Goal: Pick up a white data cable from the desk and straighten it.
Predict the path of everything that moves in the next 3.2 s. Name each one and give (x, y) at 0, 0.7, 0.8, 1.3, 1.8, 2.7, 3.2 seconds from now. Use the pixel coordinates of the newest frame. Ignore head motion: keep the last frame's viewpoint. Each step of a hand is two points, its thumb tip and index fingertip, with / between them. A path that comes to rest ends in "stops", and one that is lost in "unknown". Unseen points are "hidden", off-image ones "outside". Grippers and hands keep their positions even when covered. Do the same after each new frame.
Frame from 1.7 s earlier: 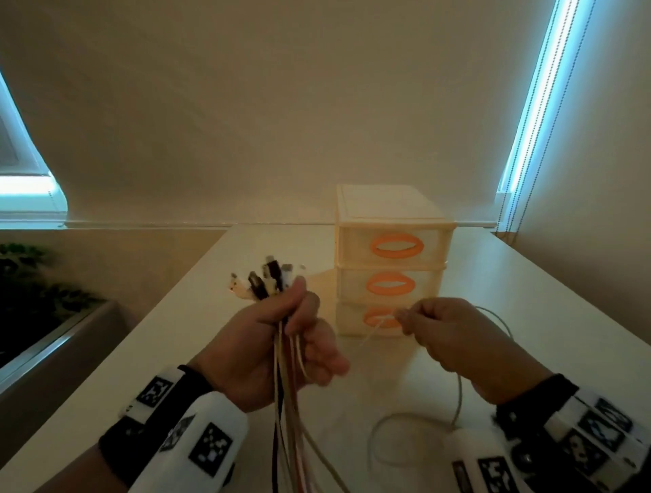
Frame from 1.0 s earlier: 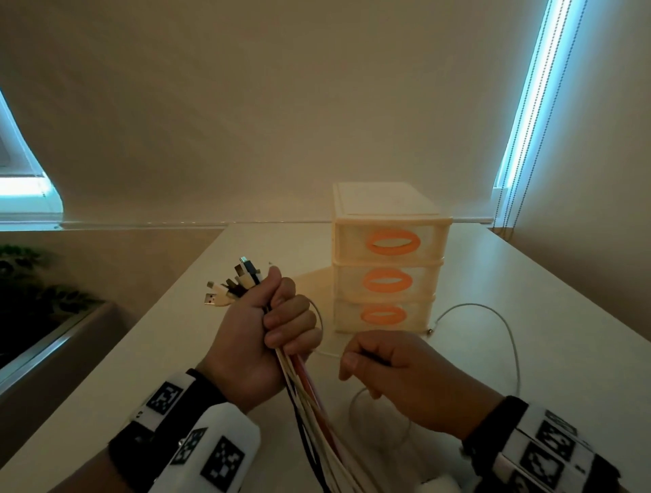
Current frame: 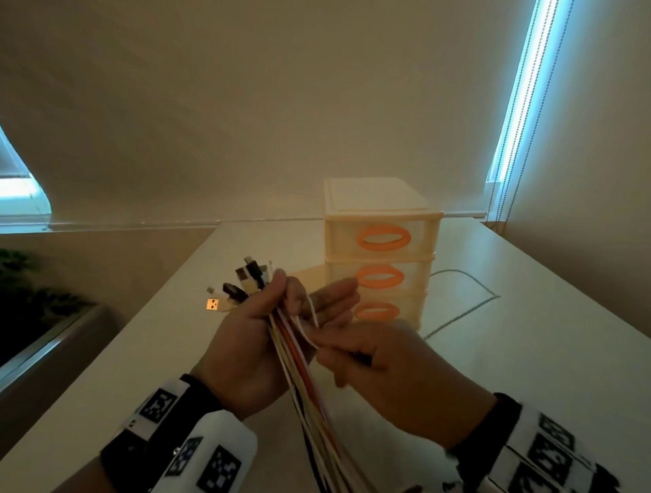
white data cable: (316, 347) (357, 343) (359, 334) (297, 342) (342, 340) (316, 328) (328, 350)
bundle of multicolored data cables: (290, 351) (270, 376) (270, 381) (284, 359) (270, 379) (302, 367) (276, 369)
left hand: (287, 269)/(292, 314) (286, 272)/(266, 310) (301, 282)/(278, 320) (278, 270)/(278, 312) (284, 274)/(266, 314) (287, 278)/(294, 322) (261, 266)/(249, 307)
right hand: (323, 349)/(299, 339) (369, 335)/(387, 363) (373, 322)/(377, 351) (302, 340)/(285, 350) (365, 331)/(363, 347) (324, 347)/(303, 341) (354, 353)/(346, 366)

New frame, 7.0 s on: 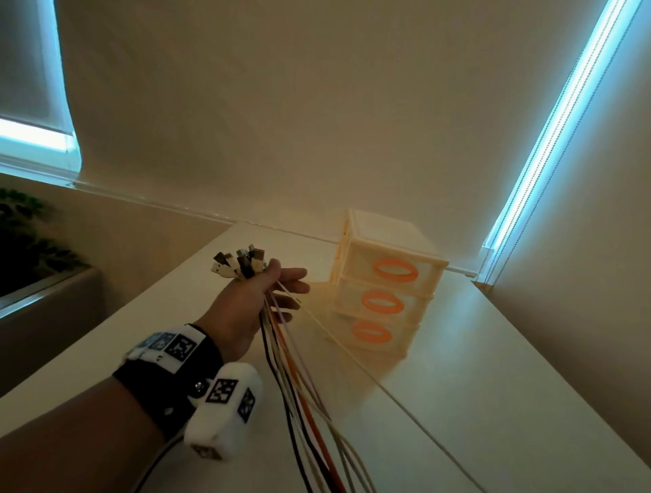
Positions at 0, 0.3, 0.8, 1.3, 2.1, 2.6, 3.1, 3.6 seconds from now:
bundle of multicolored data cables: hidden hidden hidden hidden (280, 339) (273, 322) (284, 332) (325, 315)

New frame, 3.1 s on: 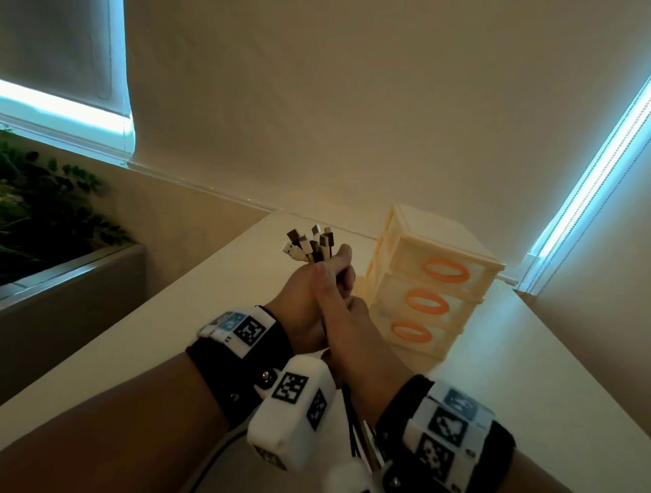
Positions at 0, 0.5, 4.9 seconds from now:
bundle of multicolored data cables: (331, 320) (372, 308) hidden
left hand: (348, 246)/(344, 284) (398, 216)/(389, 250) unknown
right hand: (325, 262)/(316, 306) (369, 319)/(373, 352) unknown

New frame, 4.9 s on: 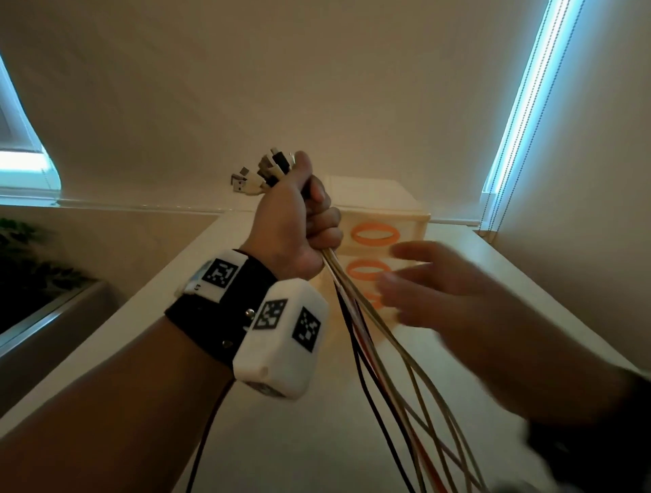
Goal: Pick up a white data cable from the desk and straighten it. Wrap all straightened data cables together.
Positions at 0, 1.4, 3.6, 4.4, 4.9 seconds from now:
bundle of multicolored data cables: hidden (408, 347) (355, 285) (357, 299) (359, 300)

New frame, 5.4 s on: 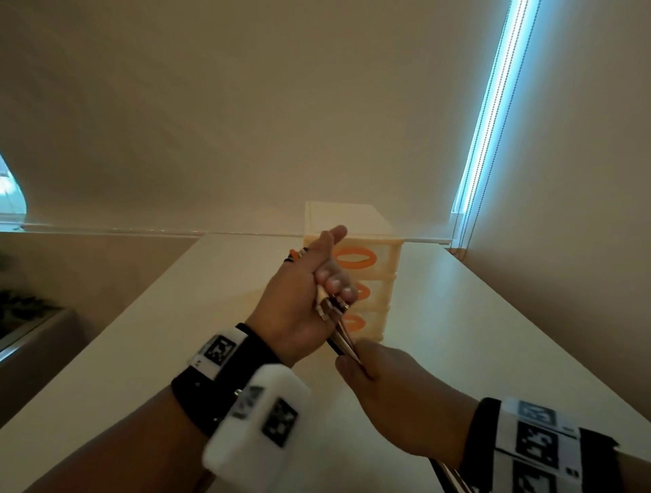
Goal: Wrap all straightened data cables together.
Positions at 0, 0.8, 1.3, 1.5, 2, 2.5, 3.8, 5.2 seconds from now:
bundle of multicolored data cables: (336, 323) (334, 309) (333, 330) (354, 337) (358, 328) (366, 322) (323, 307) (305, 297)
left hand: (335, 235)/(354, 236) (339, 225)/(356, 238) (366, 288)/(367, 298) (390, 321)/(353, 352) (388, 293)/(370, 343) (413, 342)/(380, 363) (342, 230)/(322, 274) (331, 238)/(365, 215)
right hand: (336, 351)/(348, 378) (318, 334)/(330, 350) (350, 396)/(361, 398) (357, 368)/(348, 345) (366, 329)/(360, 290) (358, 289)/(365, 284) (350, 268)/(323, 279) (323, 283)/(326, 319)

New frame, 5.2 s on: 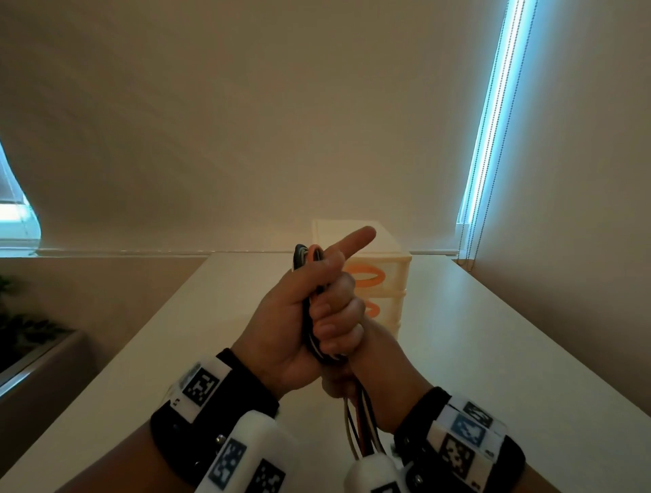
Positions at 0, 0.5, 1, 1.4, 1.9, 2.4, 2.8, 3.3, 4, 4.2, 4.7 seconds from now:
bundle of multicolored data cables: (317, 320) (305, 311) (340, 297) (343, 336) (351, 333) (341, 334) (344, 345) (299, 313) (286, 296) (284, 281) (316, 281)
left hand: (342, 262)/(373, 237) (324, 260)/(335, 217) (372, 310)/(388, 313) (366, 290)/(359, 353) (391, 333)/(376, 375) (388, 308)/(369, 338) (383, 303)/(377, 340) (313, 254)/(341, 224) (289, 244)/(292, 211) (308, 257)/(312, 218) (380, 313)/(353, 314)
right hand: (334, 304)/(339, 342) (309, 374)/(295, 391) (337, 369)/(341, 385) (343, 327)/(367, 331) (345, 250)/(355, 290) (355, 233)/(348, 274) (353, 239)/(338, 280) (337, 309)/(325, 342) (298, 367)/(305, 387) (302, 365)/(314, 388) (330, 354)/(327, 358)

